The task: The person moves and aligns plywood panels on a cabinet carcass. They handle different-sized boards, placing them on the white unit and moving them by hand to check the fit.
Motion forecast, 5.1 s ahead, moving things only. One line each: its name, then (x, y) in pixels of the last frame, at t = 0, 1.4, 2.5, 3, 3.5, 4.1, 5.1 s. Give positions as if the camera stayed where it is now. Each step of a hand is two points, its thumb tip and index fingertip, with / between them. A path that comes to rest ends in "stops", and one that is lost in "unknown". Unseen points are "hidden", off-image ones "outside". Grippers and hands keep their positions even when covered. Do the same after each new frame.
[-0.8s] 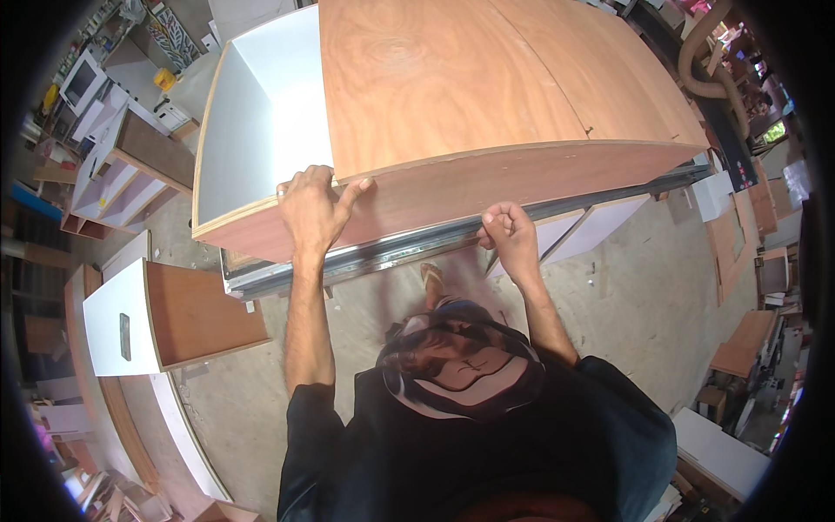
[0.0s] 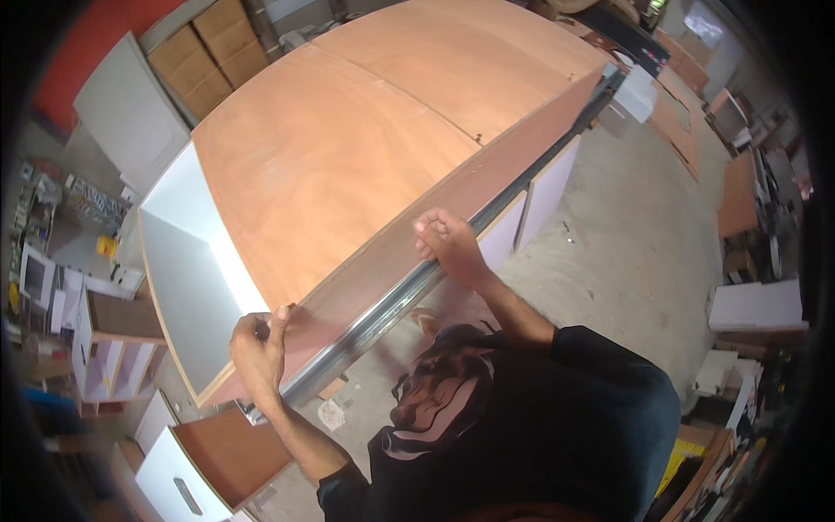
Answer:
left hand: (285, 307)/(268, 324) (297, 317)/(274, 321) (302, 318)/(274, 335) (294, 318)/(270, 337) (290, 316)/(268, 338) (292, 316)/(268, 333) (236, 244)/(220, 249)
right hand: (419, 227)/(421, 230) (417, 244)/(418, 246) (496, 340)/(376, 459) (524, 368)/(421, 481) (508, 456)/(408, 496) (436, 478)/(404, 474) (426, 228)/(413, 246)

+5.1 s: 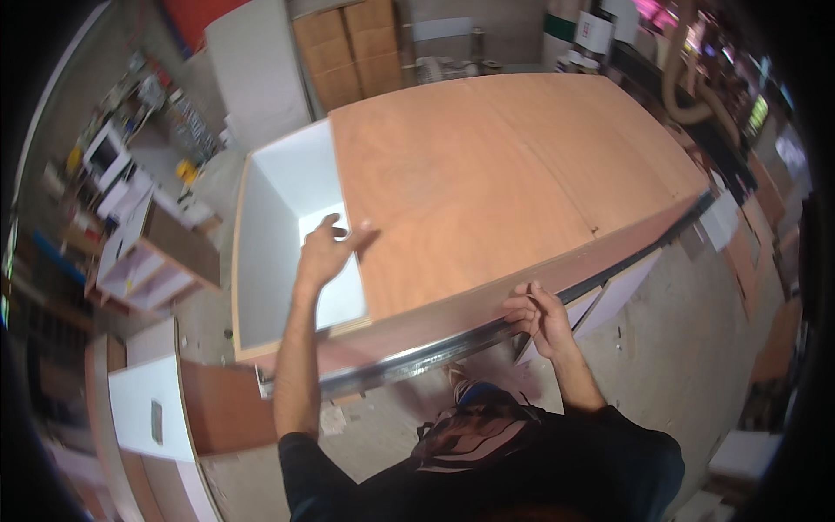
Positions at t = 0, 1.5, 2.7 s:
large plywood panel: (441, 183) (353, 187) outside
left hand: (363, 226)/(335, 224) (183, 236)/(172, 190) outside
right hand: (536, 282)/(518, 294) (546, 247)/(524, 244) outside

